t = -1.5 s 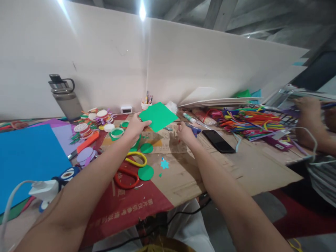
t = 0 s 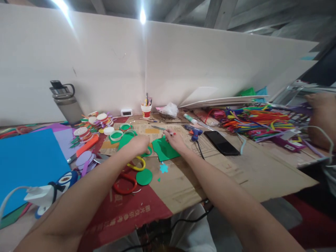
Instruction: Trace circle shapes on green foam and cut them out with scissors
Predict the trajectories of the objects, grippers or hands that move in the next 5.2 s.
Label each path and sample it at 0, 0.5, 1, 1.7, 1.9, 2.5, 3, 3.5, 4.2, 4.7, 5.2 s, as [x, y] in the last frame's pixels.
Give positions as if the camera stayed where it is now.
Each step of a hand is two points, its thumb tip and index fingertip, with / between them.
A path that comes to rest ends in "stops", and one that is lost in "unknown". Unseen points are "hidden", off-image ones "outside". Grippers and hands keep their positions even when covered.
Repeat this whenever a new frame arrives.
green foam sheet: [165, 148] [165, 148] [165, 148] [165, 148] [165, 148] [165, 148] [165, 148] [165, 148] [165, 148] [165, 148] [172, 146]
clear pen with red ends: [170, 133] [170, 133] [173, 131] [178, 128] [178, 128] [180, 127] [175, 130] [175, 129] [176, 129] [177, 128] [189, 120]
green foam circle: [146, 151] [145, 152] [158, 144] [158, 144] [158, 144] [158, 146] [159, 147] [160, 148] [160, 148] [159, 145] hidden
left hand: [148, 153]/[148, 150] [147, 151]/[145, 146] [159, 143]/[160, 138] [161, 148]/[159, 139] [161, 149]/[158, 139] [160, 143]/[159, 140] [164, 151]/[163, 144] [166, 151]/[166, 145] [164, 151]/[165, 146] [165, 144]/[165, 142] [168, 153]/[168, 157]
right hand: [165, 131]/[164, 135] [165, 131]/[163, 135] [169, 128]/[165, 131] [171, 125]/[168, 129] [172, 125]/[169, 128] [173, 121]/[171, 126] [171, 127]/[168, 130] [170, 126]/[168, 130] [171, 127]/[168, 131] [171, 125]/[168, 129] [182, 117]/[180, 118]

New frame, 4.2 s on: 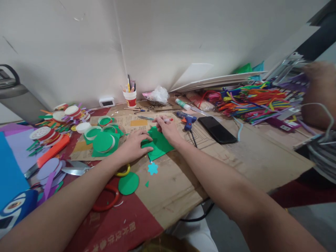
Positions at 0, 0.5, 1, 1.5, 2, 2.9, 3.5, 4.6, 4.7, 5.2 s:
clear pen with red ends: [164, 120] [166, 119] [179, 108] [168, 118] [166, 124] [168, 123] [168, 123] [177, 124] [176, 126] [172, 131]
left hand: [152, 148]/[152, 142] [152, 140]/[152, 137] [156, 152]/[156, 155] [155, 153]/[156, 154] [152, 142]/[154, 143] [149, 138]/[152, 137] [149, 139]/[149, 140] [159, 155]/[159, 150] [158, 155]/[159, 150] [157, 154]/[159, 153]
right hand: [158, 118]/[155, 123] [159, 116]/[155, 121] [171, 104]/[168, 106] [164, 112]/[160, 122] [162, 118]/[158, 125] [167, 117]/[162, 124] [165, 119]/[161, 126] [167, 125]/[168, 130] [167, 128]/[167, 132] [165, 135]/[166, 139]

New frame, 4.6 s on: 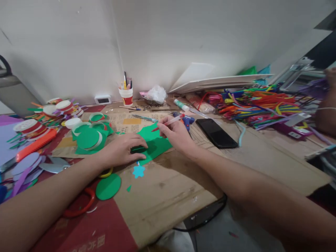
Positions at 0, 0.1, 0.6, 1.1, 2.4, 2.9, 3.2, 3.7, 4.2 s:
clear pen with red ends: [168, 123] [166, 126] [163, 131] [163, 131] [164, 127] [164, 128] stops
right hand: [157, 124]/[158, 129] [157, 127]/[156, 131] [154, 135]/[155, 139] [154, 134]/[157, 139] [156, 135]/[158, 138] [157, 135]/[158, 138] [156, 136]/[157, 139] stops

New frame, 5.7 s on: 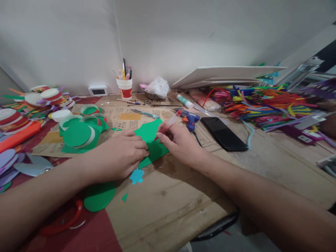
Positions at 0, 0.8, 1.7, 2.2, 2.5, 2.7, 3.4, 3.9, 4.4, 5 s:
green foam sheet: [151, 141] [147, 140] [143, 141] stops
clear pen with red ends: [168, 125] [168, 128] [149, 132] [148, 133] [158, 118] [155, 121] [154, 123] stops
left hand: [144, 159]/[148, 160] [173, 195]/[152, 156] [179, 214]/[156, 162] [180, 213]/[157, 161] [178, 209]/[156, 158] [177, 206]/[154, 160] [183, 204]/[165, 169] [179, 203]/[163, 169] [177, 197]/[162, 166] [173, 187]/[156, 168]
right hand: [158, 134]/[159, 137] [155, 135]/[155, 138] [137, 139]/[137, 143] [138, 139]/[138, 142] [147, 121]/[150, 126] [144, 125]/[147, 129] [142, 128]/[145, 132] stops

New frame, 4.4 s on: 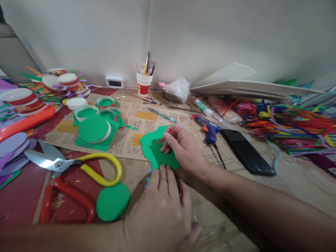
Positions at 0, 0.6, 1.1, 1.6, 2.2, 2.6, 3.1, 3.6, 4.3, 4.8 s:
clear pen with red ends: [176, 129] [177, 127] [175, 128] [174, 127] [174, 128] [174, 127] [178, 126] [179, 126] [171, 136] [170, 137]
left hand: [199, 218]/[182, 177] [194, 205]/[172, 177] [194, 202]/[173, 179] [193, 203]/[172, 177] [193, 203]/[172, 177] [193, 203]/[173, 178] [193, 202]/[172, 180] [192, 200]/[173, 180] [193, 201]/[175, 177] [194, 201]/[176, 177]
right hand: [164, 132]/[165, 136] [164, 131]/[165, 137] [164, 131]/[164, 136] [162, 131]/[163, 136] [163, 131]/[163, 136] [164, 129]/[163, 136] [168, 128]/[168, 132] [168, 130]/[167, 133] [157, 145]/[158, 151] [156, 146]/[157, 152]

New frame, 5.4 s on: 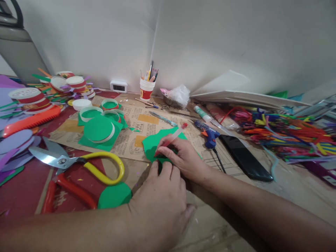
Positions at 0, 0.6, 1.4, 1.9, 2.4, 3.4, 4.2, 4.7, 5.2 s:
right hand: [158, 147]/[159, 153] [158, 148]/[158, 154] [159, 146]/[159, 150] [158, 146]/[159, 151] [160, 144]/[161, 147] stops

